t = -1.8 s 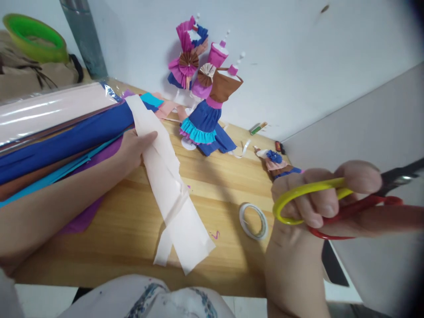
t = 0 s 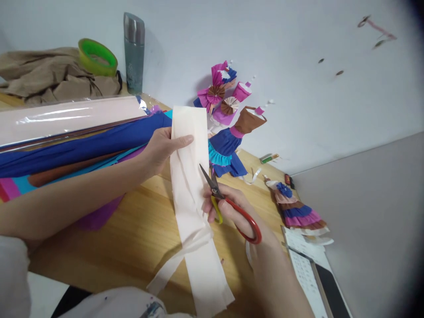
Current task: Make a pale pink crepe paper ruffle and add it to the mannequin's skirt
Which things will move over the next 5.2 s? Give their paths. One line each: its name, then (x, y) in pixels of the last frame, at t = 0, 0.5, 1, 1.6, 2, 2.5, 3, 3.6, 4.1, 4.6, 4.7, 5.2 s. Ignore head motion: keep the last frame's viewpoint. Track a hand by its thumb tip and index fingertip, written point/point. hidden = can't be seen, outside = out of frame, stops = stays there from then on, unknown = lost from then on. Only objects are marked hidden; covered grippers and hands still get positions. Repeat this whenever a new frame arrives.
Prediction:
red and yellow scissors: (223, 201) (217, 202) (233, 208) (213, 203) (213, 218) (196, 230) (183, 246) (198, 259) (216, 208) (215, 207) (215, 206) (217, 203)
wide pale pink crepe paper sheet: (193, 208) (191, 210) (188, 189) (188, 195) (189, 207) (185, 200) (187, 206) (189, 204) (196, 216) (197, 220) (198, 219) (198, 215)
long pale pink crepe paper strip: (182, 251) (182, 250) (188, 237) (188, 234) (192, 249) (185, 254) (182, 269) (180, 286) (181, 244) stops
left hand: (200, 139)/(198, 137) (193, 140)/(189, 141) (189, 126)/(182, 121) (182, 135)/(179, 130) (179, 138)/(176, 138) (182, 145)/(178, 145) (184, 146)/(178, 144) (186, 150)/(185, 145) (197, 154)/(198, 149) (202, 164)/(205, 159) (201, 169)/(208, 161) (204, 169)/(206, 163)
right hand: (220, 204)/(206, 200) (206, 202)/(202, 199) (215, 209)/(220, 207) (206, 201)/(210, 200) (205, 216)/(204, 217) (184, 236)/(187, 231) (170, 258)/(168, 237) (189, 270)/(179, 238) (209, 203)/(199, 207) (210, 200)/(198, 203) (211, 199)/(199, 202) (212, 196)/(199, 197)

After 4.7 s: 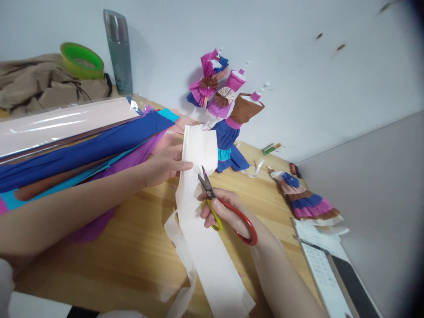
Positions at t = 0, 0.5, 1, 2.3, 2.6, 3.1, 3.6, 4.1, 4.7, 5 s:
wide pale pink crepe paper sheet: (198, 221) (198, 216) (198, 216) (197, 212) (197, 212) stops
long pale pink crepe paper strip: (182, 247) (182, 248) (184, 248) (183, 244) (182, 241) (182, 241) (182, 240) (180, 240) stops
left hand: (196, 167)/(205, 157) (199, 166)/(202, 159) (203, 166)/(201, 159) (204, 169)/(203, 159) (206, 171)/(205, 159) (207, 171)/(206, 160) (206, 172)/(206, 163) (207, 175)/(208, 166) (205, 180)/(209, 172) (206, 180)/(208, 175)
right hand: (210, 198)/(199, 201) (211, 195)/(198, 196) (214, 194)/(201, 197) (224, 194)/(204, 202) (222, 195)/(206, 205) (219, 195)/(205, 203) (215, 198)/(204, 203) (223, 198)/(207, 206) (221, 196)/(208, 206) (225, 199)/(204, 204)

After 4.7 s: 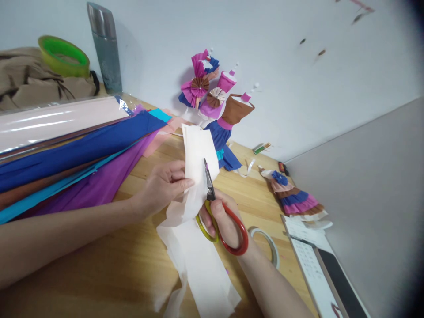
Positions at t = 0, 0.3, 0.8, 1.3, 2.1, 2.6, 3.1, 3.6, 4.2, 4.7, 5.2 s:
red and yellow scissors: (214, 208) (213, 209) (216, 207) (216, 206) (220, 205) (220, 204) (220, 203) (224, 203) (225, 201) (228, 201) (241, 201)
left hand: (198, 182)/(201, 174) (198, 183)/(200, 177) (199, 189)/(199, 186) (199, 190)/(200, 184) (198, 193)/(200, 189) (199, 195)/(201, 188) (198, 195)/(200, 189) (197, 199)/(198, 194) (200, 202)/(199, 200) (199, 204)/(195, 204) (194, 181)/(193, 171)
right hand: (213, 199)/(201, 209) (217, 202)/(197, 207) (222, 199)/(203, 207) (223, 195)/(200, 204) (222, 194)/(205, 202) (230, 194)/(206, 200) (229, 193)/(206, 201) (240, 193)/(210, 199) (232, 190)/(211, 200) (240, 189)/(215, 197) (255, 188)/(225, 195)

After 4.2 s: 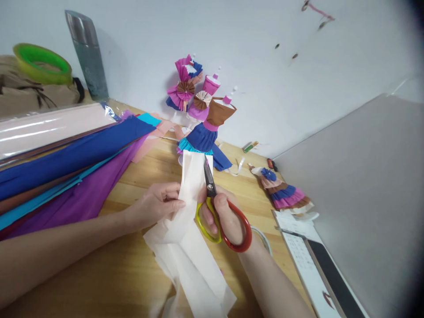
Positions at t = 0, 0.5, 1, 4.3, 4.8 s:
red and yellow scissors: (215, 203) (218, 203) (233, 204) (200, 200) (200, 200)
wide pale pink crepe paper sheet: (186, 223) (186, 224) (180, 221) (106, 159) (106, 159)
long pale pink crepe paper strip: (162, 253) (162, 254) (162, 255) (171, 249) (170, 227)
short pale pink paper scrap: hidden hidden hidden (243, 191) (236, 185)
left hand: (190, 206)/(190, 204) (189, 208)/(186, 208) (182, 185)/(182, 175) (168, 224)/(152, 236) (170, 213)/(161, 214)
right hand: (217, 192)/(200, 203) (225, 190)/(203, 200) (237, 188)/(212, 197) (248, 202)/(250, 204) (251, 210)/(248, 207)

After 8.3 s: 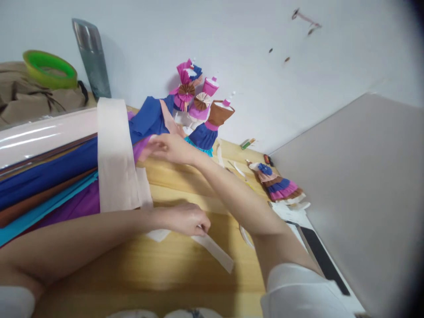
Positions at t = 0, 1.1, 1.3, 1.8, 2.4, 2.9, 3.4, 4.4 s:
long pale pink crepe paper strip: (200, 238) (192, 220) stops
white tape roll: (248, 237) (216, 207) (214, 203) (214, 193) (209, 193) (209, 199) (200, 196) (198, 207)
short pale pink paper scrap: (220, 155) (220, 155) (220, 155) (220, 155) (220, 155) (220, 155) (221, 155) (229, 156)
left hand: (200, 231)/(200, 240) (218, 204)/(218, 200) (207, 193)/(203, 200) (210, 180)/(207, 187) (209, 181)/(206, 183) (211, 183)/(205, 189) (201, 189)/(201, 192) (202, 201)/(199, 206)
right hand: (154, 153)/(145, 149) (215, 218)/(224, 217) (213, 215)/(222, 215) (217, 206)/(219, 203) (211, 207)/(212, 204) (218, 223)/(209, 203) (221, 154)/(219, 145) (238, 162)/(239, 161)

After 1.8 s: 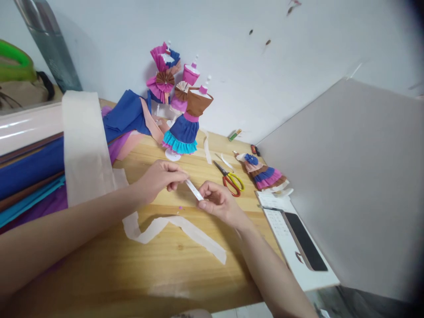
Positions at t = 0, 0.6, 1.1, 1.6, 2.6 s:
white tape roll: (194, 190) (189, 190) (187, 197) (177, 195) (176, 207)
left hand: (190, 176)/(187, 184) (188, 178)/(186, 180) (189, 180)/(184, 186) (179, 186)/(179, 190) (181, 199)/(179, 205)
right hand: (196, 203)/(201, 199) (191, 205)/(193, 201) (196, 222)/(187, 201) (207, 147)/(204, 138) (225, 154)/(226, 154)

